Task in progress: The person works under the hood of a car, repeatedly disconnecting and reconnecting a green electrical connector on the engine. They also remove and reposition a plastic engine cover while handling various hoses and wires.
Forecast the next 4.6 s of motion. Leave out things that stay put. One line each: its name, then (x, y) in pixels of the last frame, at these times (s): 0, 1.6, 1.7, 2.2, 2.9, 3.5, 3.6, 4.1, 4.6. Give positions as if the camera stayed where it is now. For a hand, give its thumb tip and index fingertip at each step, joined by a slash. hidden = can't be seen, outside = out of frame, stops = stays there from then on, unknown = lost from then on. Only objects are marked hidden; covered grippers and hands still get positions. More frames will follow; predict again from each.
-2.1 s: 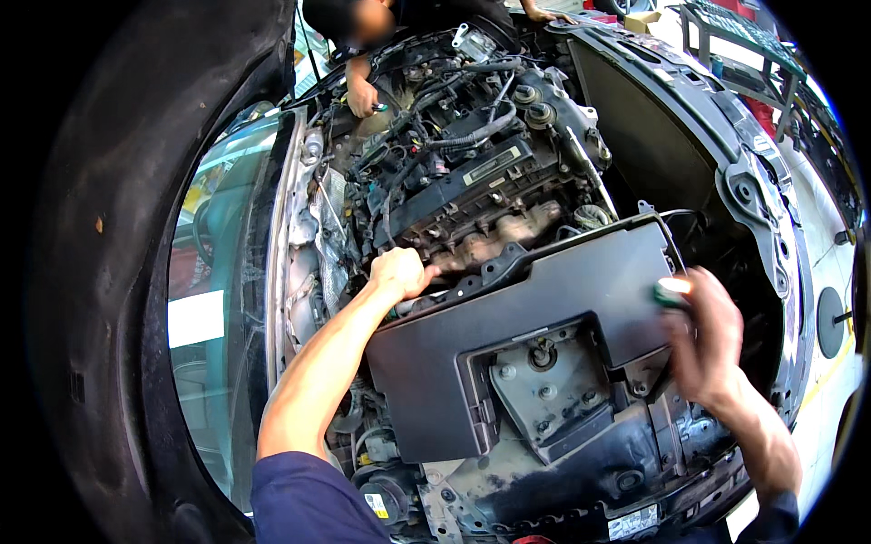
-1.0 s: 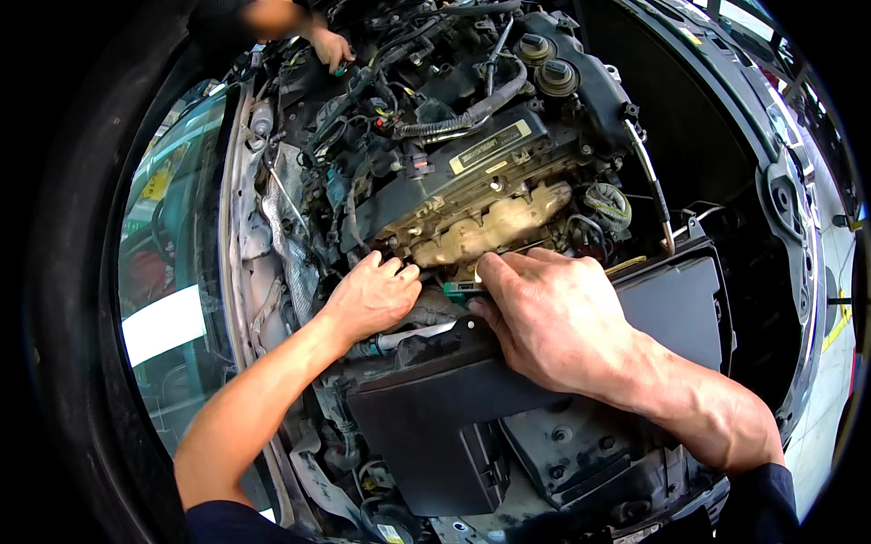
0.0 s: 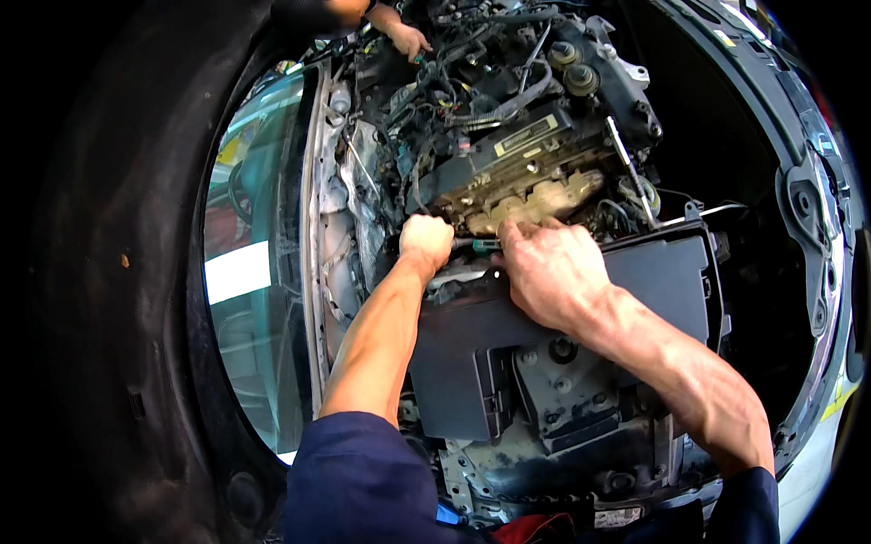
small green and black flashlight: (485, 245) (496, 232) (496, 235) (398, 147) outside (727, 63) (710, 64) (449, 161) (466, 180)
black wrapped wiring harness: (514, 105) (514, 105) (514, 105) (540, 105) (570, 28) (656, 74) (650, 97) (637, 96) (637, 96)
left hand: (438, 246)/(435, 244) (462, 251)/(450, 244) (464, 248)/(453, 243) (480, 246)/(478, 244) (478, 249)/(478, 244) (469, 247)/(468, 241) (464, 248)/(462, 240) (472, 255)/(475, 254) (505, 274)/(494, 268)
right hand: (519, 252)/(519, 238) (524, 249)/(531, 232) (528, 250)/(531, 233) (425, 163)/(423, 159) outside (721, 57)/(735, 77) (710, 77)/(731, 98) (456, 178)/(487, 160) (470, 194)/(495, 180)

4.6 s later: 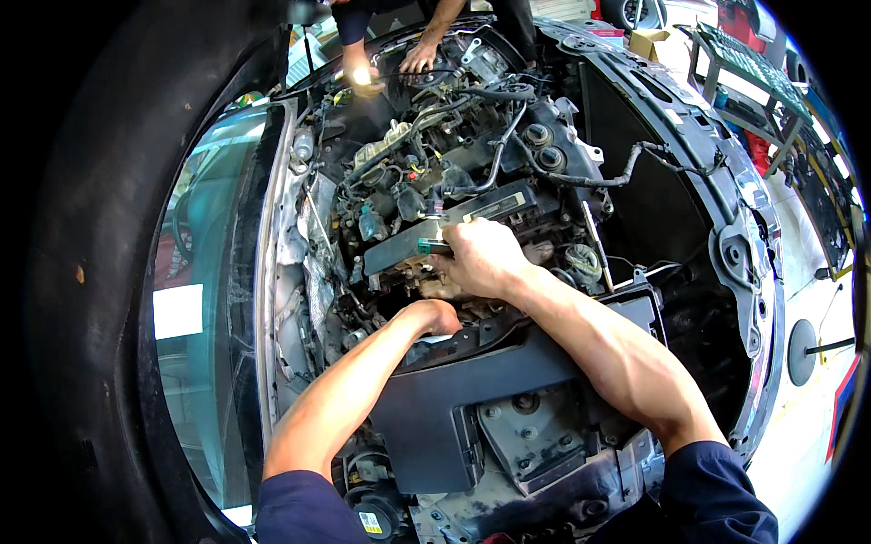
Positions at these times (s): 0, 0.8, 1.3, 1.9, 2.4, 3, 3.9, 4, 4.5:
small green and black flashlight: (435, 246) (442, 287) (439, 295) (453, 304) (465, 310) (469, 326) (442, 293) (439, 284) (440, 295)
left hand: (457, 335)/(445, 330) (417, 322)/(401, 312) (410, 317)/(390, 305) (400, 324)/(382, 309) (425, 307)/(412, 302) (425, 300)/(419, 298) (425, 302)/(416, 290) (423, 304)/(413, 280) (433, 307)/(429, 279)
right hand: (440, 260)/(462, 248) (465, 295)/(467, 290) (471, 304)/(466, 294) (448, 310)/(454, 291) (474, 321)/(486, 310) (482, 334)/(488, 324) (466, 309)/(460, 304) (458, 304)/(454, 301) (449, 313)/(447, 308)

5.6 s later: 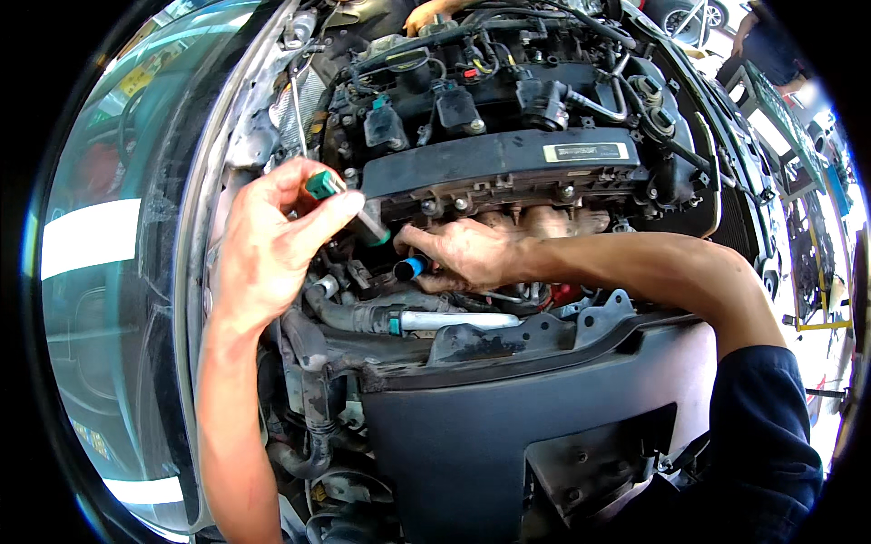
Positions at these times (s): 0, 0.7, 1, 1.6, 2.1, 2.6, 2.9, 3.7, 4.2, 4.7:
small green and black flashlight: (347, 207) (364, 248) (351, 248) (344, 218) (366, 208) hidden hidden (340, 221) (318, 251) (318, 245)
short hose with blue end: (412, 267) (434, 243) (427, 243) hidden hidden hidden hidden hidden hidden hidden
left hand: (370, 199)/(355, 200) (367, 267)/(357, 254) (361, 260)/(350, 254) (349, 229)/(333, 230) (360, 233)/(347, 243) (372, 205)/(363, 218) (372, 208)/(363, 221) (351, 202)/(353, 218) (321, 230)/(334, 251) (324, 229)/(333, 254)
right hand: (433, 281)/(417, 251) (490, 293)/(472, 284) (476, 276)/(464, 264) (433, 234)/(418, 224) (394, 205)/(390, 197) (399, 187)/(389, 181) (399, 191)/(386, 187) (398, 202)/(381, 204) (414, 274)/(387, 274) (489, 306)/(469, 298)

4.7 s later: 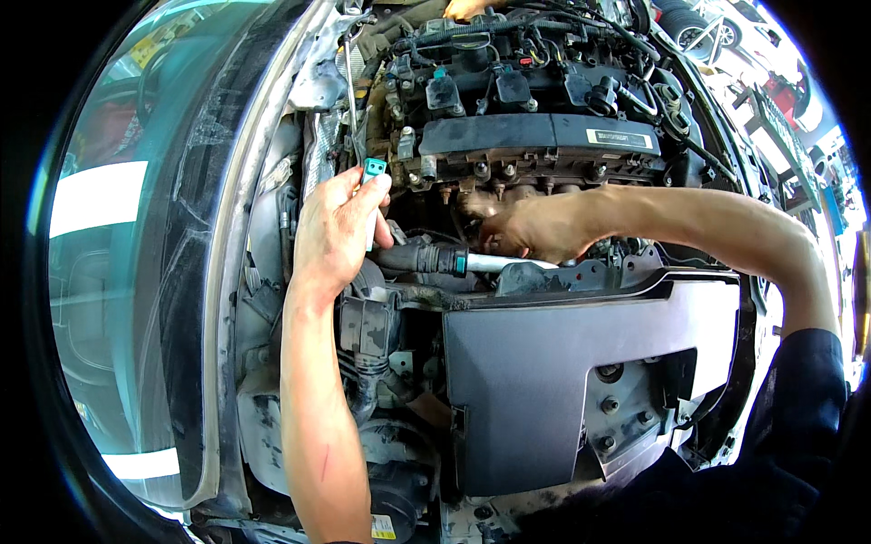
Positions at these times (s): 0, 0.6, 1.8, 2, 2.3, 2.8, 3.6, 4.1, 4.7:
small green and black flashlight: (372, 193) (377, 185) (375, 203) (379, 208) (383, 208) (384, 205) (391, 205) (425, 203) (429, 222)
short hose with blue end: hidden hidden hidden hidden hidden hidden hidden (449, 197) (468, 221)
left hand: (384, 175)/(381, 205) (388, 180)/(384, 205) (400, 179)/(392, 205) (397, 183)/(390, 209) (395, 191)/(390, 222) (396, 191)/(392, 221) (392, 189)/(388, 218) (431, 222)/(408, 228) (435, 229)/(421, 226)
right hand: (519, 269)/(500, 262) (451, 233)/(448, 222) (439, 198)/(418, 190) (454, 222)/(439, 208) (516, 258)/(491, 257) (462, 248)/(437, 234) (436, 213)/(430, 195) (466, 221)/(469, 206) (486, 238)/(479, 213)

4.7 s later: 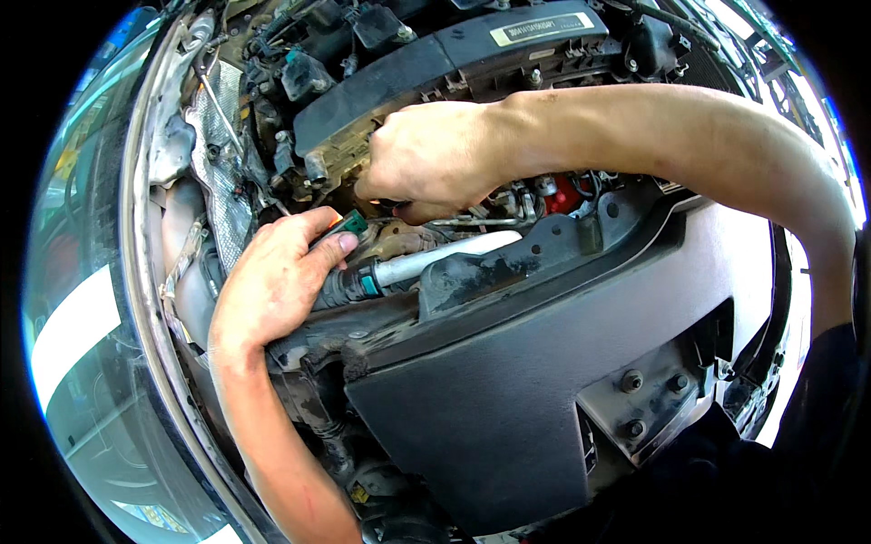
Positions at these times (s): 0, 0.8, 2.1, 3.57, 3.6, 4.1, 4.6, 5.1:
small green and black flashlight: (342, 228) (323, 230) (350, 231) (302, 229) (302, 233) (345, 259) (356, 255) (355, 255)
short hose with blue end: (389, 205) hidden (416, 211) (374, 238) (372, 240) hidden hidden hidden
left hand: (347, 237)/(339, 235) (323, 241)/(310, 243) (347, 240)/(342, 247) (328, 244)/(321, 237) (328, 251)/(319, 247) (354, 282)/(343, 264) (365, 280)/(346, 263) (367, 276)/(348, 278)
right hand: (417, 217)/(399, 190) (453, 220)/(455, 217) (482, 222)/(469, 215) (388, 229)/(320, 194) (384, 232)/(309, 191) (356, 243)/(278, 174) (340, 200)/(323, 181) (455, 238)/(447, 225)

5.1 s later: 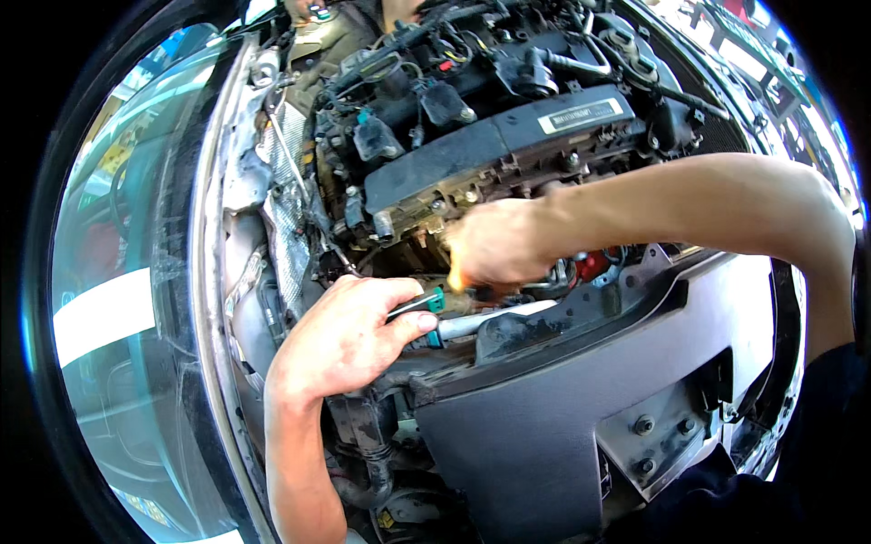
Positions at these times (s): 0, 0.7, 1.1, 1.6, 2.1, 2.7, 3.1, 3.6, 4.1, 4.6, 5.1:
small green and black flashlight: (418, 303) (409, 295) (360, 252) (391, 269) (407, 254) (410, 229) (408, 224) (411, 135) (792, 233) (635, 166) (626, 207)
short hose with blue end: hidden hidden hidden (445, 258) (432, 246) (428, 261) (444, 253) (429, 256) (462, 273) (451, 267) (440, 261)
bent silver metal pipe: hidden hidden hidden hidden (746, 161) (746, 161) (746, 161) (746, 161) (746, 161) (546, 229) (594, 231)
left hand: (428, 322)/(409, 322) (421, 311)/(406, 316) (374, 259)/(373, 279) (411, 283)/(399, 269) (453, 263)/(436, 265) (441, 274)/(424, 232) (451, 265)/(423, 231) (448, 260)/(435, 251) (463, 282)/(422, 298) (461, 284)/(431, 295) (446, 271)/(422, 282)
right hand: (499, 297)/(492, 285) (461, 271)/(454, 256) (441, 287)/(442, 277) (457, 270)/(456, 240) (448, 265)/(444, 251) (414, 254)/(426, 252) (405, 245)/(421, 241) (430, 76)/(444, 65) (784, 211)/(768, 201) (644, 169)/(633, 163) (634, 207)/(629, 204)

